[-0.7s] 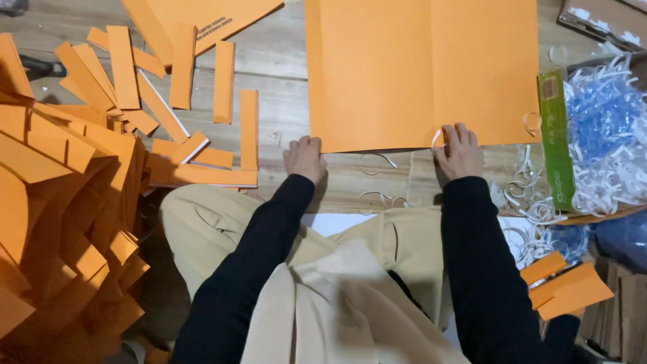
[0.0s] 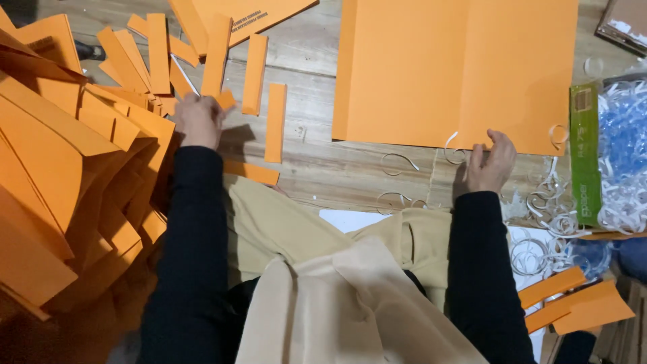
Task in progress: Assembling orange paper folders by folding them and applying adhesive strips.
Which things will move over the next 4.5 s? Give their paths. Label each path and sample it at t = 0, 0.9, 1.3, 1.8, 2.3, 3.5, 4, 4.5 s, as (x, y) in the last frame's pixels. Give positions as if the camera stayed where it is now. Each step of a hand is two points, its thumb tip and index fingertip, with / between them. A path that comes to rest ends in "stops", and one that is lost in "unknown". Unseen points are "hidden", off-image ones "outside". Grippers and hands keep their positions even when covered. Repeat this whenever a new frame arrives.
folded orange paper strip with adhesive edges: (209, 104) (394, 171) (370, 176) (342, 180) (346, 178) (372, 161) (379, 185) (371, 203)
white adhesive backing strip: hidden (396, 183) (374, 184) hidden hidden (444, 172) (466, 209) hidden
left hand: (222, 121)/(219, 119) (339, 193)/(341, 164) (346, 193)/(344, 189) (335, 188)/(340, 182) (340, 190)/(345, 182) (333, 162)/(333, 158) (335, 177)/(336, 173) (344, 196)/(345, 193)
right hand: (473, 148)/(486, 134) (396, 170)/(393, 180) (391, 173)/(401, 177) (346, 197)/(342, 190) (348, 192)/(347, 188) (462, 166)/(459, 163) (430, 196)/(421, 188) (401, 222)/(409, 222)

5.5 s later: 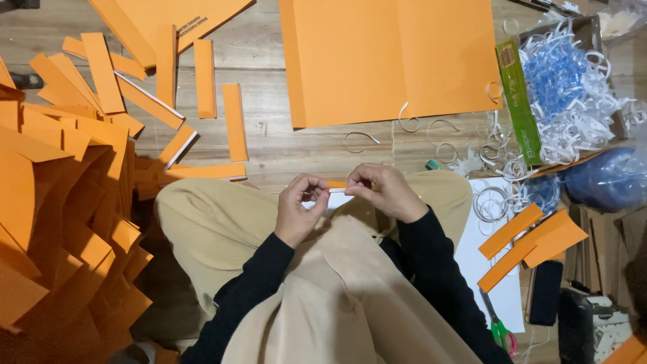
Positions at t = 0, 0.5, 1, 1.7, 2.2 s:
folded orange paper strip with adhesive edges: (337, 186) (338, 190) (337, 184) (320, 184) (323, 187)
left hand: (330, 192)/(327, 185) (324, 188)/(321, 188) (320, 186)/(319, 180) (316, 181)/(314, 177) (321, 184)/(319, 179)
right hand: (345, 192)/(350, 189) (350, 195)/(355, 192) (356, 186)/(357, 187) (327, 178)/(326, 175) (328, 181)/(329, 178)

